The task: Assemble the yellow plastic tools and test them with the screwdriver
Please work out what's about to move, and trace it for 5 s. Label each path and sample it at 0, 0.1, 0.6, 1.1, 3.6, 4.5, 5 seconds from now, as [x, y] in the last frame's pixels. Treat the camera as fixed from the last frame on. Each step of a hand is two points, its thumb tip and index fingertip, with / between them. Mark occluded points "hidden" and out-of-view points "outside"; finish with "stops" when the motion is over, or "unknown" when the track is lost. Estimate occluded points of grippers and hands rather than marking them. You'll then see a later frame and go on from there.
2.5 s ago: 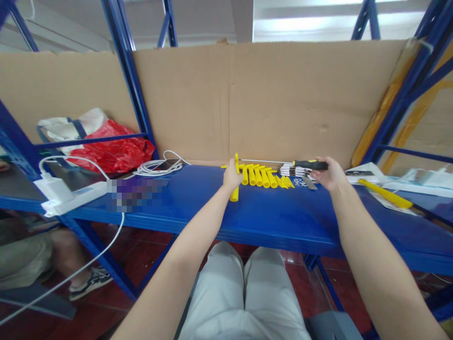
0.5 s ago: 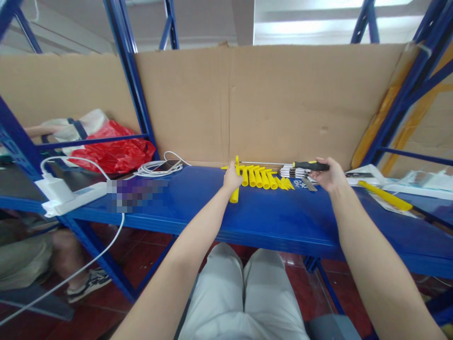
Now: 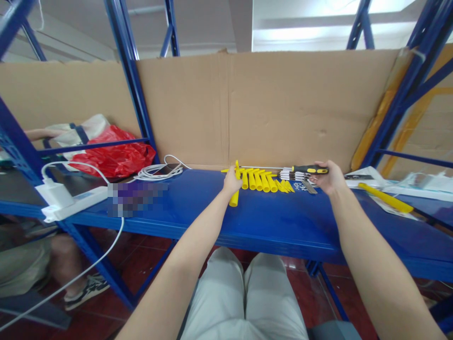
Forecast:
black and yellow screwdriver: [294, 169] [294, 169] [294, 169] [294, 169] [278, 197] [273, 195] [273, 195]
yellow T-shaped scraper handle: [235, 187] [235, 187] [235, 187] [235, 187] [226, 177] stops
left hand: [238, 183]/[238, 168] [239, 183]/[239, 168] [239, 183]/[239, 168] [238, 183]/[239, 168] [228, 168]/[228, 164] [227, 167]/[227, 165] unknown
right hand: [317, 161]/[317, 161] [316, 162]/[316, 163] [316, 163]/[316, 162] [316, 161]/[316, 163] [291, 204]/[288, 197] [233, 193]/[229, 192] [232, 191]/[230, 192]

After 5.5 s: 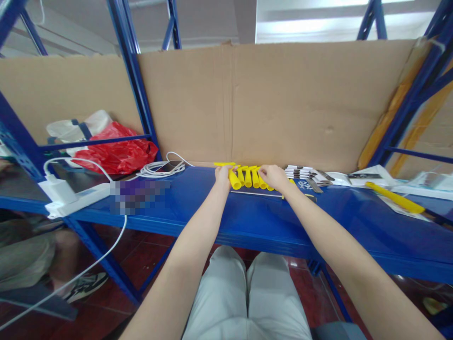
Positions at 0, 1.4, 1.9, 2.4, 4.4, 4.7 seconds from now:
yellow T-shaped scraper handle: [233, 177] hidden [300, 187] [268, 174] [255, 183] [254, 183]
right hand: [260, 171]/[258, 173] [321, 177]/[319, 178] [318, 180]/[315, 179] [306, 186]/[296, 187] [316, 183]/[318, 186] [314, 182]/[316, 183]

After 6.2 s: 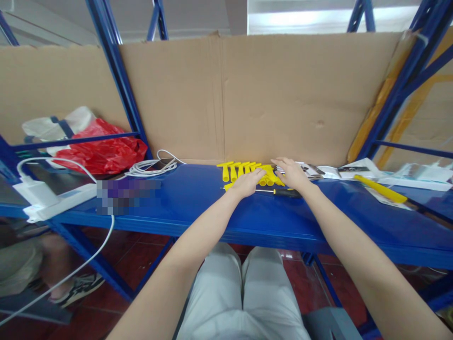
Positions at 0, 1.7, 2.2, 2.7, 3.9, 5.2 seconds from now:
yellow T-shaped scraper handle: [246, 180] [247, 181] [246, 182] [250, 179] [224, 171] [224, 171]
left hand: [253, 181]/[268, 172] [252, 182]/[269, 173] [252, 181]/[268, 174] [253, 181]/[266, 165] [221, 173]/[222, 168] [224, 172]/[225, 173]
right hand: [277, 171]/[270, 161] [286, 169]/[288, 165] [285, 170]/[282, 169] [270, 169]/[268, 161] [286, 163]/[287, 163] [284, 165]/[285, 165]

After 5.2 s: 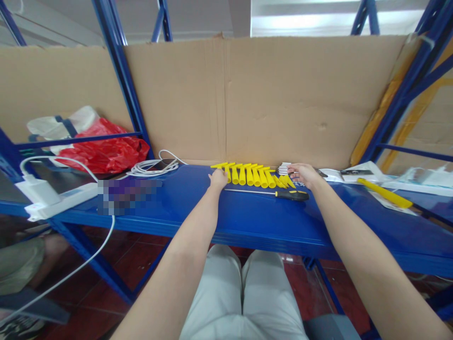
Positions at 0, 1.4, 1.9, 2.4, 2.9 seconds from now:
yellow plastic scraper: [385, 194] hidden [380, 180] [309, 130] [266, 160]
black and white card sleeve: hidden [359, 173] [354, 172] [292, 111] [249, 156]
left hand: [225, 173]/[227, 174] [227, 169]/[229, 163] [235, 170]/[240, 163] [244, 162]/[241, 152] [250, 160]/[253, 156]

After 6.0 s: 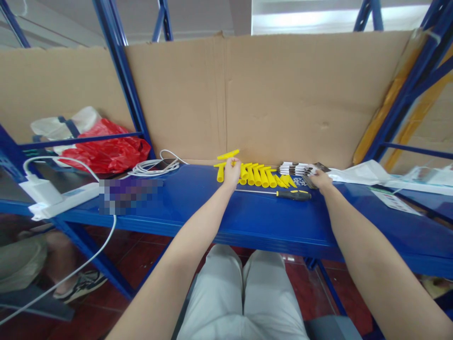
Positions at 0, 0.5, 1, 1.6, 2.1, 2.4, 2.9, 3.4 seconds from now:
black and yellow screwdriver: [277, 194] [277, 194] [277, 194] [277, 194] [278, 194] [280, 184] [294, 163] [309, 157]
yellow plastic scraper: [231, 165] [231, 166] [239, 165] [241, 180] [239, 187] stops
left hand: [239, 162]/[238, 161] [241, 164]/[235, 161] [244, 165]/[235, 156] [245, 164]/[244, 163] [245, 167]/[245, 168] [243, 171]/[243, 170] [244, 174]/[244, 172] [248, 179]/[247, 175]

